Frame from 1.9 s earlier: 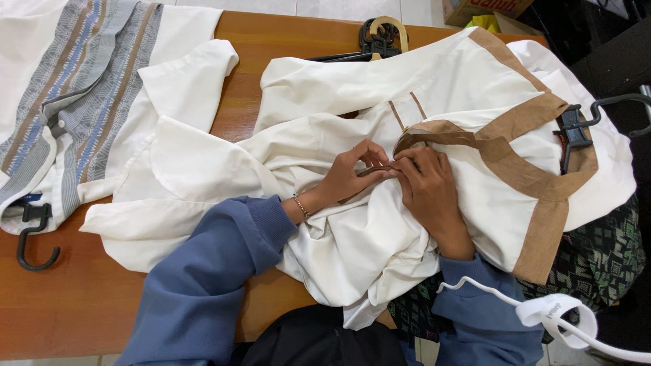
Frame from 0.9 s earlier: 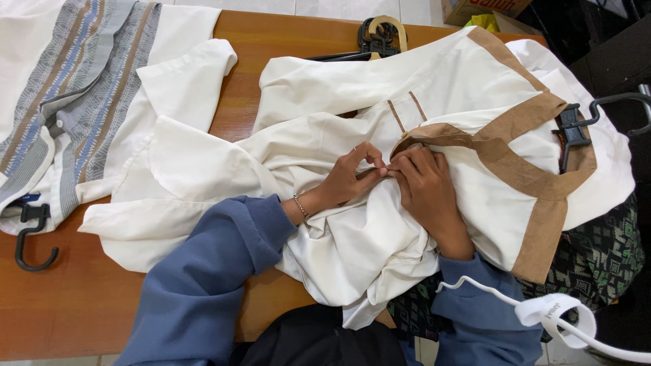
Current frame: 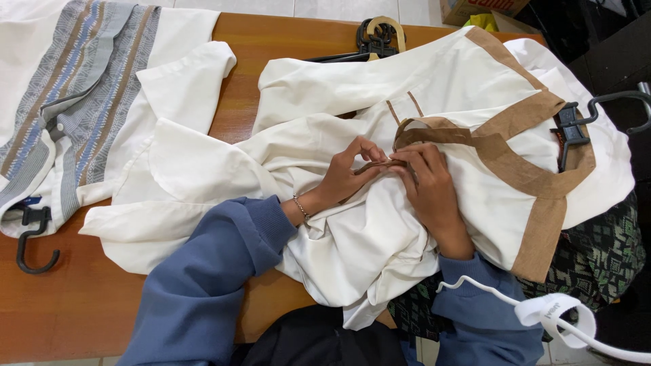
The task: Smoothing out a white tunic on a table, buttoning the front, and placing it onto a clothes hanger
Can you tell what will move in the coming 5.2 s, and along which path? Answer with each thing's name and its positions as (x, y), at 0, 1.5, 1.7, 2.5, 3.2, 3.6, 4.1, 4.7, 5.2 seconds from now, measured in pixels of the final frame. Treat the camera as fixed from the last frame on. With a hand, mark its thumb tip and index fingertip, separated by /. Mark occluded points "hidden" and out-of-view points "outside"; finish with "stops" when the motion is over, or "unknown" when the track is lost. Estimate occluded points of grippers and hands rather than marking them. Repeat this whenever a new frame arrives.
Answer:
left hand: (385, 169)/(377, 157) (381, 163)/(386, 159) (378, 161)/(382, 157) (378, 168)/(385, 162) (379, 177)/(385, 169) (383, 170)/(392, 160) (386, 174)/(389, 157) (382, 163)/(388, 146) (376, 151)/(384, 140)
right hand: (390, 166)/(392, 159) (382, 174)/(400, 168) (384, 169)/(399, 169) (381, 172)/(388, 173) (401, 153)/(394, 158) (398, 167)/(388, 170) (392, 162)/(392, 164) (402, 160)/(398, 158) (408, 152)/(400, 142)

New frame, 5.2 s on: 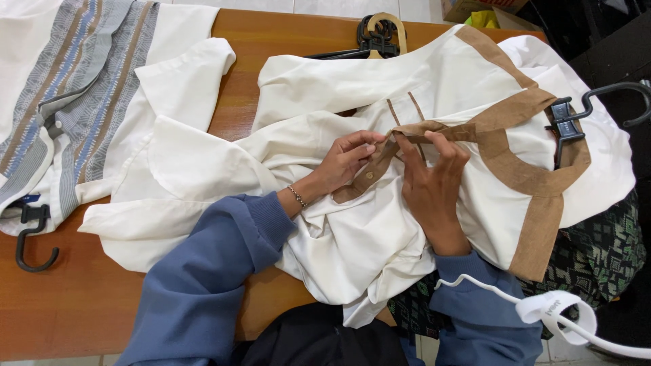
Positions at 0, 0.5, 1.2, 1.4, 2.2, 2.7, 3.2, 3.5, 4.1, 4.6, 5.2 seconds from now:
left hand: (375, 149)/(384, 138) (378, 159)/(389, 144) (377, 152)/(387, 146) (381, 160)/(387, 150) (382, 167)/(382, 155) (382, 164)/(382, 156) (384, 167)/(384, 158) (386, 167)/(386, 158) (382, 156)/(386, 160) (388, 174)/(386, 165) (387, 170)/(387, 157)
right hand: (408, 150)/(400, 140) (392, 174)/(382, 179) (386, 162)/(385, 162) (388, 162)/(384, 162) (387, 164)/(382, 160) (387, 164)/(382, 163) (387, 165)/(385, 163) (389, 164)/(389, 164) (389, 165)/(393, 163) stops

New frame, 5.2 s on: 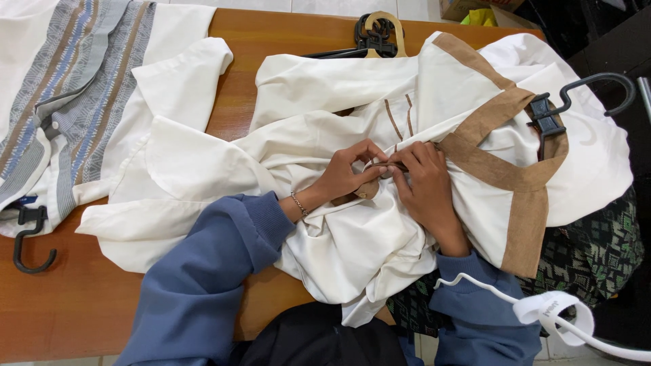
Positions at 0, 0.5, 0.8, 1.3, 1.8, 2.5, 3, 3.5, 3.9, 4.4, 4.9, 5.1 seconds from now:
white tunic with brown trim: (366, 197) (367, 202) (369, 203) (370, 204) (370, 207) (365, 203) (357, 198) (352, 198) (331, 194) (326, 187) (343, 168) (349, 169)
black plastic hanger: (545, 116) (545, 116) (545, 116) (545, 116) (545, 116) (545, 116) (512, 107) (505, 106) (505, 106) (518, 115) (606, 137) (606, 133)
left hand: (385, 169)/(385, 156) (397, 162)/(402, 152) (399, 163)/(405, 160) (393, 165)/(398, 157) (395, 173)/(380, 162) (388, 178)/(390, 153) (356, 172)/(373, 158) (334, 181)/(338, 121) (198, 211)/(182, 163) (112, 165)/(121, 150) (76, 100)/(87, 97) (197, 193)/(204, 131)
right hand: (391, 167)/(392, 162) (399, 165)/(408, 157) (403, 167)/(411, 161) (398, 173)/(410, 164) (403, 167)/(419, 167) (384, 176)/(403, 169) (429, 164)/(436, 168) (471, 157)/(466, 132) (532, 144)/(523, 121) (510, 129)/(491, 87) (609, 137)/(598, 118) (598, 167)/(584, 135)

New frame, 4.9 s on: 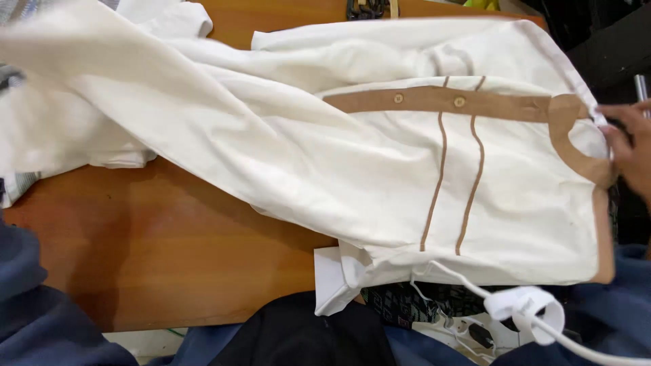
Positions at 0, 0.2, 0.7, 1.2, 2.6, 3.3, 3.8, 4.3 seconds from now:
white tunic with brown trim: (331, 147) (336, 148) (345, 148) (327, 142) (327, 159) (331, 153) stops
black plastic hanger: (604, 127) (606, 122) (616, 97) stops
left hand: (37, 56)/(50, 53) (173, 165)/(181, 97) (196, 197)/(218, 194) (325, 221)/(346, 175) (334, 145)/(351, 114) (401, 99)/(395, 33) (287, 82)/(274, 29) (270, 216)/(278, 170)
right hand: (606, 128)/(597, 108) (593, 158)/(583, 123) (448, 222)/(441, 184) (354, 207)/(355, 161) (455, 186)/(460, 135) (389, 101)/(392, 38) (429, 86)/(438, 53) (451, 194)/(458, 145)

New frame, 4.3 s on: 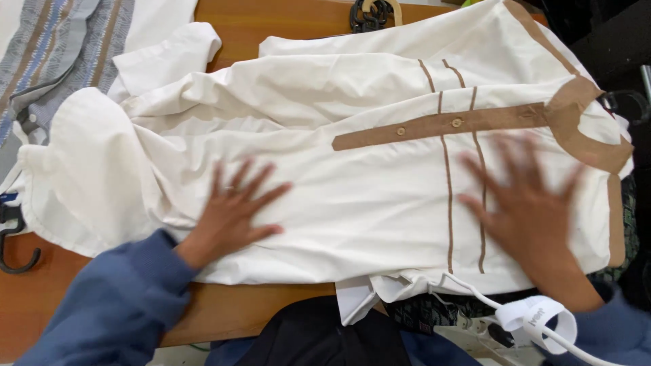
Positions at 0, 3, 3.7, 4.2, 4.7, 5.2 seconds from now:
white tunic with brown trim: (336, 168) (325, 159) (325, 157) (339, 140) (341, 148) (329, 154)
left hand: (283, 231)/(289, 186) (252, 231)/(257, 195) (244, 198)/(229, 149) (412, 201)/(446, 157) (275, 155)/(286, 129) (270, 156)/(282, 130)

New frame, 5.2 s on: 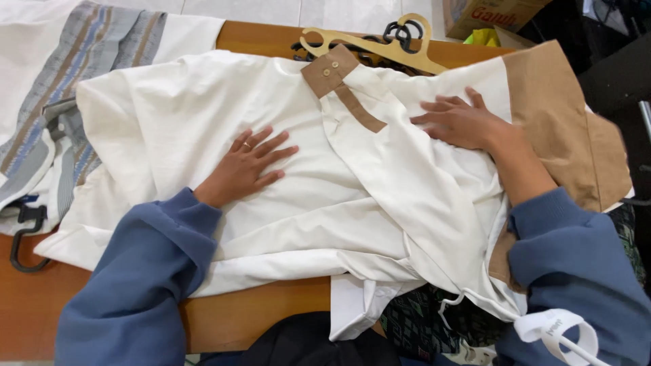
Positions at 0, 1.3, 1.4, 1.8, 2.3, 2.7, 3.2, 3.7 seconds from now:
white tunic with brown trim: (336, 173) (342, 189) (345, 186) (342, 177) (343, 176) (346, 177) (342, 178) (347, 178)
black plastic hanger: (629, 201) (629, 201) (629, 201) (629, 201) (629, 201) (636, 204) (645, 206) hidden
left hand: (280, 173)/(293, 148) (404, 160)/(405, 114) (382, 151)/(386, 116) (287, 161)/(291, 132) (311, 275)/(326, 236) (273, 306)/(290, 257) (288, 263)/(314, 229) (302, 228)/(329, 196)
right hand: (424, 124)/(408, 114) (419, 116)/(416, 89) (410, 127)/(403, 101) (404, 146)/(399, 129) (426, 166)/(411, 153) (538, 199)/(584, 161) (571, 212)/(599, 179) (593, 236)/(602, 195)

